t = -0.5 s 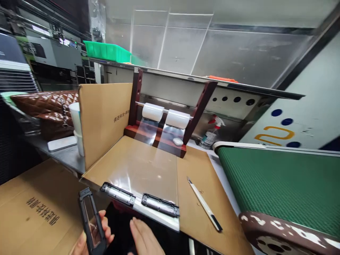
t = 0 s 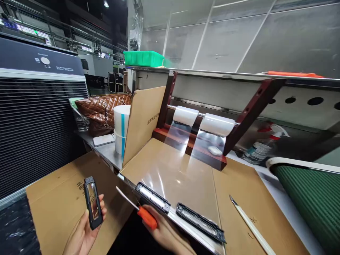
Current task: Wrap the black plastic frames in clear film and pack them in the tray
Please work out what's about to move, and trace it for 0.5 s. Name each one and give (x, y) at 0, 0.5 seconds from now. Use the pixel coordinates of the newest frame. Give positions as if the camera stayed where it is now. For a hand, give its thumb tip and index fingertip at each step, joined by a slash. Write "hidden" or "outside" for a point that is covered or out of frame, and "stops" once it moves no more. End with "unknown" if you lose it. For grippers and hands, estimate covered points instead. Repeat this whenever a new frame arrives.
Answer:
black plastic frame: (93, 203) (92, 190)
orange air blow gun: (146, 217) (142, 231)
left hand: (90, 207)/(98, 198) (89, 195)/(95, 186)
right hand: (143, 219)/(138, 207) (144, 233)/(135, 220)

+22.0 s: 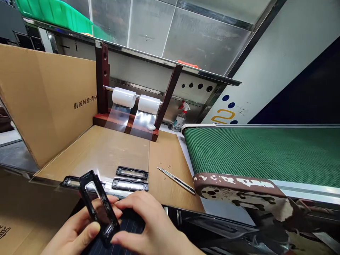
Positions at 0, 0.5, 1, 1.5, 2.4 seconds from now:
right hand: (104, 254)/(114, 209) (105, 246)/(115, 208) (108, 237)/(115, 214) (97, 250)/(117, 218) (113, 229)/(110, 213)

